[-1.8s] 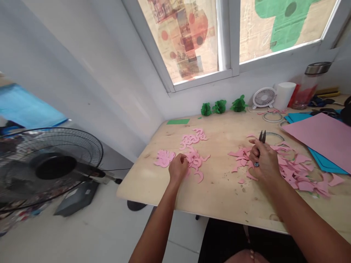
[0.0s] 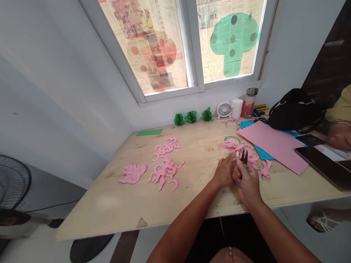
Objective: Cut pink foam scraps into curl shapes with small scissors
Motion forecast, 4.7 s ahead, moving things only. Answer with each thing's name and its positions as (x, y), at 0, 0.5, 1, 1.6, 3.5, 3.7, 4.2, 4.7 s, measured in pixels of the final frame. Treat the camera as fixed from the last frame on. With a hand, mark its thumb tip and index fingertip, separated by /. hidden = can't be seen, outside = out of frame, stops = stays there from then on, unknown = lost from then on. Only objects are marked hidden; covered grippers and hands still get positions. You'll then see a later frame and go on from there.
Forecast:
small blue-handled scissors: (243, 161) (254, 174) (260, 169) (256, 169) (250, 170) stops
pile of pink foam scraps: (250, 156) (250, 158) (254, 156) (258, 161) (244, 161) stops
left hand: (239, 173)/(237, 153) (248, 171)/(246, 154) (252, 165)/(255, 147) (249, 161)/(250, 153) unknown
right hand: (237, 160)/(237, 165) (247, 174)/(244, 174) (254, 168)/(250, 168) (250, 168)/(245, 168) (243, 169)/(241, 170) stops

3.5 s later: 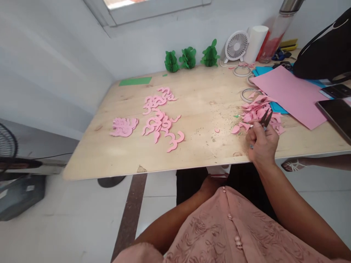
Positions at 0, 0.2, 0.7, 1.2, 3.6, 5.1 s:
small blue-handled scissors: (264, 123) (263, 122) (261, 123) (262, 122) (216, 100) (218, 97)
right hand: (255, 123)/(251, 124) (253, 122)/(251, 123) (253, 123)/(250, 122) (252, 124)/(249, 123) (210, 103)/(209, 107) (211, 100)/(210, 105)

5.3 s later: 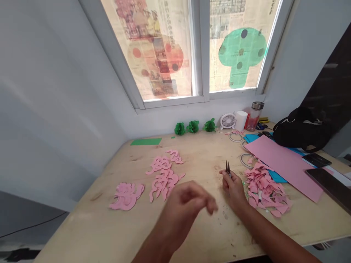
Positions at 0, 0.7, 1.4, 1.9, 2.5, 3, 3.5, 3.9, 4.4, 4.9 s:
small blue-handled scissors: (228, 170) (225, 157) (227, 159) stops
left hand: (208, 194)/(210, 196) (223, 179)/(220, 179) (217, 177)/(214, 179) unknown
right hand: (223, 171)/(221, 174) (227, 161)/(225, 158) (213, 165)/(209, 162) (212, 169)/(208, 167) (214, 165)/(211, 171) (214, 164)/(213, 172) (214, 167)/(214, 174) (213, 167)/(212, 169) stops

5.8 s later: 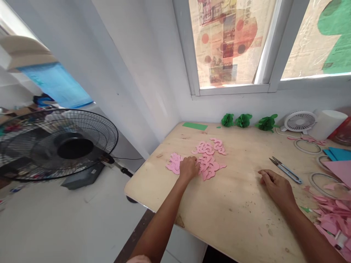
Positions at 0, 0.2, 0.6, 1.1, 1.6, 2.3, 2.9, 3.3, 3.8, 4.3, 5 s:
bunch of pink foam curls: (208, 167) (208, 167) (204, 169) (201, 175) (225, 185) (234, 173) (235, 173) (236, 174) (236, 175) (234, 174) (238, 174)
left hand: (198, 164)/(197, 163) (197, 164)/(197, 164) (195, 167)/(197, 168) (202, 172)/(203, 173) (223, 183)/(228, 182) (208, 171)/(206, 165) (204, 165)/(204, 160) (206, 163)/(206, 163) (234, 183)/(237, 183) (240, 183)/(242, 186) (205, 173)/(205, 172)
right hand: (263, 173)/(259, 176) (263, 173)/(259, 175) (263, 174)/(259, 175) (248, 171)/(244, 172) (226, 188)/(221, 192) (237, 177)/(233, 178) (237, 177)/(232, 178) (237, 177)/(232, 179) (239, 177)/(236, 179) (240, 177)/(235, 175) (242, 174)/(236, 175)

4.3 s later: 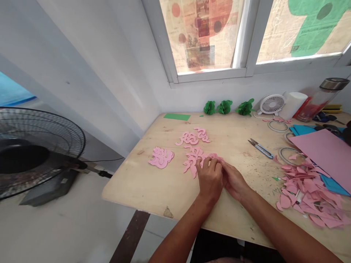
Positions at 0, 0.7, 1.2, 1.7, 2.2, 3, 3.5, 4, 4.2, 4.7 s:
left hand: (221, 167)/(224, 170) (189, 163)/(189, 161) (184, 167)/(183, 169) (222, 163)/(224, 164) (224, 166)/(226, 167) (189, 165)/(187, 164) (186, 164)/(185, 164) (179, 160)/(182, 153) (186, 160)/(191, 155) (214, 162)/(220, 159)

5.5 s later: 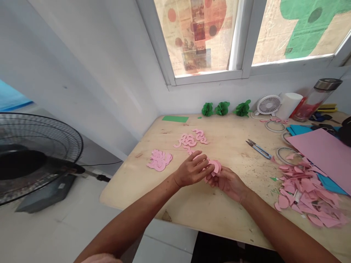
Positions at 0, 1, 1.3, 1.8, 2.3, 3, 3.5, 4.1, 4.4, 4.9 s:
bunch of pink foam curls: (214, 167) (208, 162) (210, 170) (210, 169) (214, 166) (214, 167) (218, 168) (217, 167) (218, 167) (220, 164)
right hand: (215, 174)/(211, 174) (215, 169)/(208, 173) (213, 173)/(207, 177) (212, 174)/(208, 178) (218, 170)/(215, 177) (218, 168)/(216, 176) (218, 168)/(215, 176) (217, 168)/(215, 175) (220, 167)/(219, 175) (221, 165)/(223, 175)

